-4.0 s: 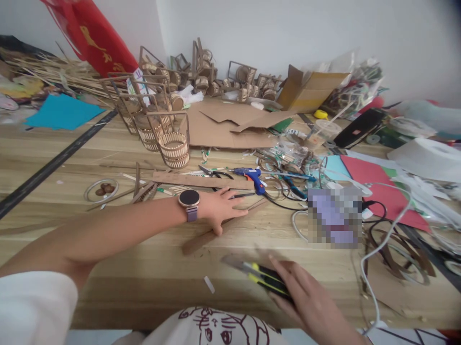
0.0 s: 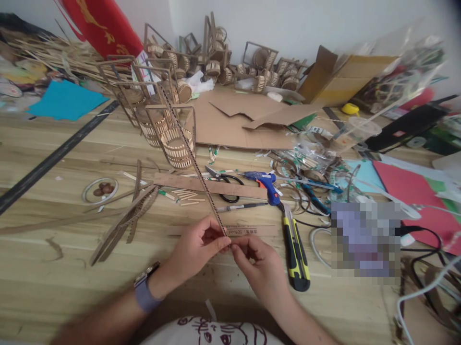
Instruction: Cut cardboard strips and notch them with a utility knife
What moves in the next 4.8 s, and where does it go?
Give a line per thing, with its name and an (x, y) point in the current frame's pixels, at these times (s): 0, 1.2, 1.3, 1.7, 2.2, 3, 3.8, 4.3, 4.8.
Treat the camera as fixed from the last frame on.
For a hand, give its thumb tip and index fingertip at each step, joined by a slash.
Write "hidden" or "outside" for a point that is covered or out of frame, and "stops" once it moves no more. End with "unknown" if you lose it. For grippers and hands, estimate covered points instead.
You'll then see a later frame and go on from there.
narrow cardboard strip: (200, 174) (231, 198) (232, 201) (219, 192) (223, 197) (223, 199) (257, 206) (241, 207) (241, 206)
left hand: (230, 239)/(223, 237) (236, 240)/(231, 238) (236, 240)/(231, 240) (233, 234)/(226, 232) (236, 235)/(230, 235) (231, 248)/(230, 256) (226, 250)/(226, 263) (238, 248)/(228, 265) (235, 249)/(227, 266)
right hand: (235, 245)/(229, 251) (235, 254)/(231, 262) (234, 253)/(229, 262) (233, 248)/(228, 254) (237, 249)/(233, 261) (240, 245)/(234, 250) (243, 248)/(241, 252) (242, 247)/(236, 250) (243, 246)/(237, 251)

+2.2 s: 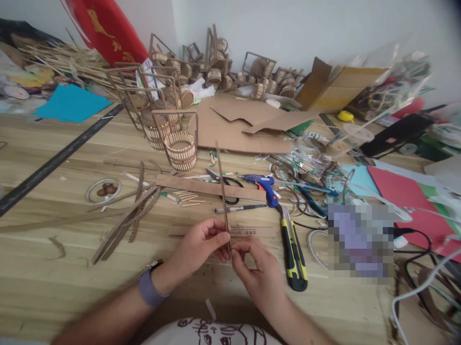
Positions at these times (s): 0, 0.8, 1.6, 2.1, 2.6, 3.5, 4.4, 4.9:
narrow cardboard strip: (223, 198) (224, 200) (256, 207) (241, 207) (241, 207) (241, 212) (239, 204) (240, 207)
left hand: (236, 234)/(230, 235) (231, 247)/(230, 256) (226, 249)/(226, 262) (238, 247)/(228, 264) (235, 248)/(228, 265) (235, 254)/(230, 274) (240, 245)/(239, 257) (233, 246)/(233, 258)
right hand: (236, 249)/(233, 260) (239, 245)/(234, 250) (243, 247)/(241, 250) (242, 246)/(236, 248) (243, 245)/(237, 250) (245, 249)/(238, 254) (243, 247)/(235, 249) (242, 244)/(235, 248)

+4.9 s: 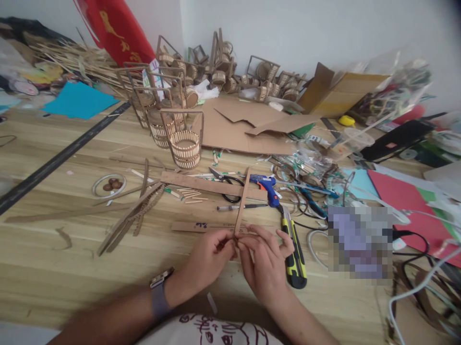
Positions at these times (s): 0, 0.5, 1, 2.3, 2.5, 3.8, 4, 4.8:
narrow cardboard strip: (243, 205) (245, 204) (246, 204) (249, 209) (253, 208) (236, 209) (235, 209) (242, 207)
left hand: (235, 242)/(235, 254) (238, 235)/(235, 252) (238, 237)/(236, 255) (242, 244)/(243, 258) (243, 245)/(243, 257) (240, 247)/(238, 258) (240, 250)/(241, 255) (243, 253)/(239, 263)
right hand: (244, 240)/(238, 244) (240, 240)/(236, 239) (244, 238)/(238, 239) (249, 239)/(243, 238) (250, 238)/(245, 238) (245, 244)/(247, 234) (245, 245)/(248, 239) (252, 244)/(258, 250)

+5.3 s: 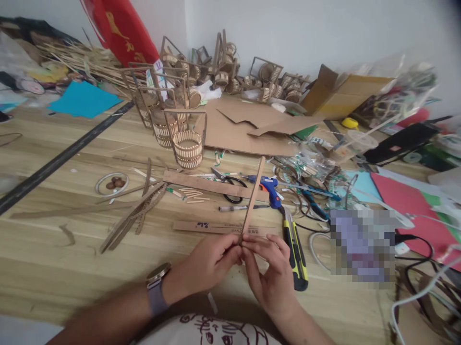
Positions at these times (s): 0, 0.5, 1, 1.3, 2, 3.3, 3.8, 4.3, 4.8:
narrow cardboard strip: (251, 201) (240, 211) (240, 210) (241, 210) (243, 213) (249, 210) (247, 213) (251, 213) (246, 214)
left hand: (243, 248)/(236, 262) (241, 248)/(237, 262) (244, 246)/(245, 254) (243, 245)/(247, 256) (247, 248)/(245, 261) (243, 243)/(242, 256) (241, 247)/(242, 261) stops
right hand: (247, 246)/(241, 249) (248, 245)/(243, 248) (247, 242)/(261, 222) (247, 244)/(259, 227) (254, 244)/(271, 231) (249, 246)/(250, 232) (248, 248)/(259, 234) stops

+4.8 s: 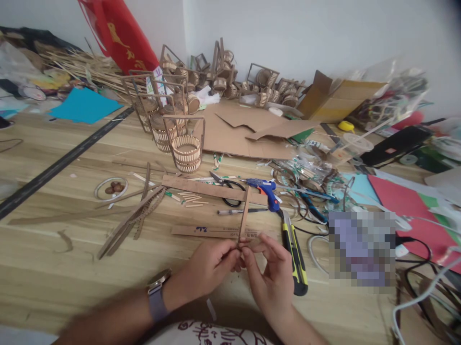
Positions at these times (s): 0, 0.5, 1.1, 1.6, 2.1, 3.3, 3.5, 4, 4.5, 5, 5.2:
right hand: (248, 250)/(257, 237) (250, 251)/(258, 240) (247, 247)/(257, 234) (250, 246)/(257, 235) (243, 252)/(256, 233) (251, 250)/(263, 243) (247, 252)/(247, 251) (249, 254)/(254, 258) (247, 248)/(252, 233) (250, 249)/(254, 240) (251, 249)/(258, 240)

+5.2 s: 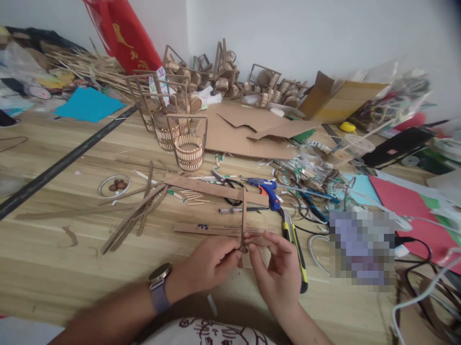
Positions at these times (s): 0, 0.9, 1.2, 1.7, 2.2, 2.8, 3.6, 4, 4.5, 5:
left hand: (240, 251)/(238, 267) (240, 251)/(242, 267) (241, 252)/(239, 268) (241, 248)/(242, 258) (239, 252)/(240, 267) (243, 245)/(246, 259) (242, 252)/(236, 272) (242, 247)/(243, 259) (240, 248)/(243, 262) (238, 250)/(240, 265)
right hand: (252, 246)/(260, 237) (251, 251)/(263, 239) (255, 248)/(266, 239) (248, 248)/(251, 237) (251, 250)/(259, 245) (246, 249)/(242, 246) (255, 251)/(265, 249) (248, 249)/(249, 239) (248, 250)/(249, 245) (255, 246)/(265, 242)

